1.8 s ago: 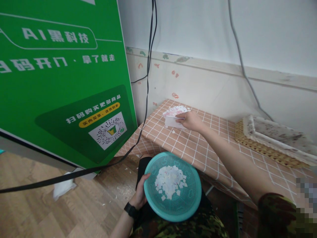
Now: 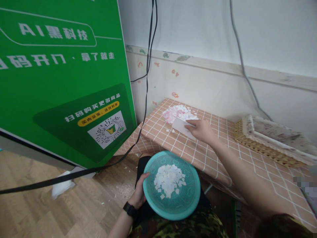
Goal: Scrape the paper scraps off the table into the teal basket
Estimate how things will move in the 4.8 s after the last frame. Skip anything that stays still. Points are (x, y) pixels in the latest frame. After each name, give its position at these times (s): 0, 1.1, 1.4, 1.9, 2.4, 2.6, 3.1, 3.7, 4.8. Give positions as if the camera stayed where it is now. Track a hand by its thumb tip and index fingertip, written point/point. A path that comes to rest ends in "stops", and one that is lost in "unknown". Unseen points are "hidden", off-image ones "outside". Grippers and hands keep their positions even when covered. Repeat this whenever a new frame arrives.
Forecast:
teal plastic basket: (172, 186) (158, 170) (164, 173) (182, 187) (198, 196) (206, 199) (203, 196) (200, 194) (196, 192)
white scraper card: (183, 128) (179, 146) (198, 131) (192, 126) (186, 126) (185, 125) (176, 120) (173, 118) (186, 124)
left hand: (150, 173)/(155, 175) (138, 160)/(143, 158) (146, 164)/(149, 163) (160, 170)/(164, 171) (172, 175)/(179, 178) (177, 177)/(185, 180) (176, 175)/(184, 177) (175, 174)/(181, 173) (172, 171)/(179, 173)
right hand: (187, 126)/(184, 125) (192, 150)/(184, 146) (205, 132)/(202, 131) (198, 126)/(195, 124) (191, 126)/(186, 125) (190, 123)/(187, 123) (180, 118)/(178, 120) (176, 116)/(174, 117) (188, 119)/(185, 119)

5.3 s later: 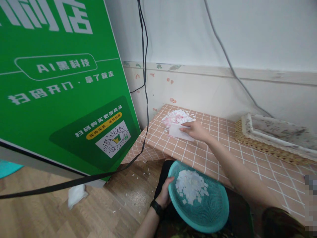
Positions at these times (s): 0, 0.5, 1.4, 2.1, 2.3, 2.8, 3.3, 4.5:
teal plastic basket: (198, 196) (196, 195) (195, 194) (192, 191) stops
white scraper card: (181, 132) (176, 132) (184, 146) (198, 141) (196, 143) (186, 135) (193, 130) (186, 128)
left hand: (173, 177)/(180, 177) (171, 176)/(179, 177) (172, 176)/(178, 177) (169, 175)/(173, 177) stops
right hand: (183, 128)/(180, 128) (180, 130)/(178, 132) (189, 150)/(184, 145) (204, 149)/(200, 143) (199, 141)/(196, 140) (188, 132)/(185, 132) (195, 127)/(193, 127) (190, 127)/(188, 127)

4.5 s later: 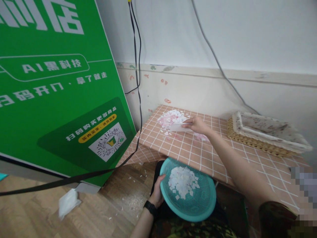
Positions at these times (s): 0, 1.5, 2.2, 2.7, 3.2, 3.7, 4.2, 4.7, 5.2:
white scraper card: (181, 128) (181, 130) (186, 143) (183, 139) (195, 138) (177, 132) (178, 129) (179, 130) (176, 131)
right hand: (184, 126)/(182, 126) (186, 130)/(183, 130) (189, 137)/(187, 137) (187, 133)/(186, 136) (199, 134)/(197, 132) (178, 128)/(178, 131) (179, 124)/(178, 126) (181, 127)/(181, 129) (177, 128)/(179, 131)

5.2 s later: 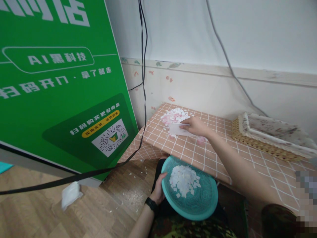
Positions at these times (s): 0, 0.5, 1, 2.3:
teal plastic basket: (190, 188) (189, 188) (189, 188) (178, 184)
white scraper card: (180, 130) (183, 131) (184, 131) (183, 141)
left hand: (166, 172)/(172, 174) (166, 172)/(172, 174) (166, 172)/(172, 174) (156, 168)/(160, 169)
right hand: (182, 126)/(183, 130) (184, 127)/(186, 130) (185, 127)/(186, 130) (190, 143)/(185, 141)

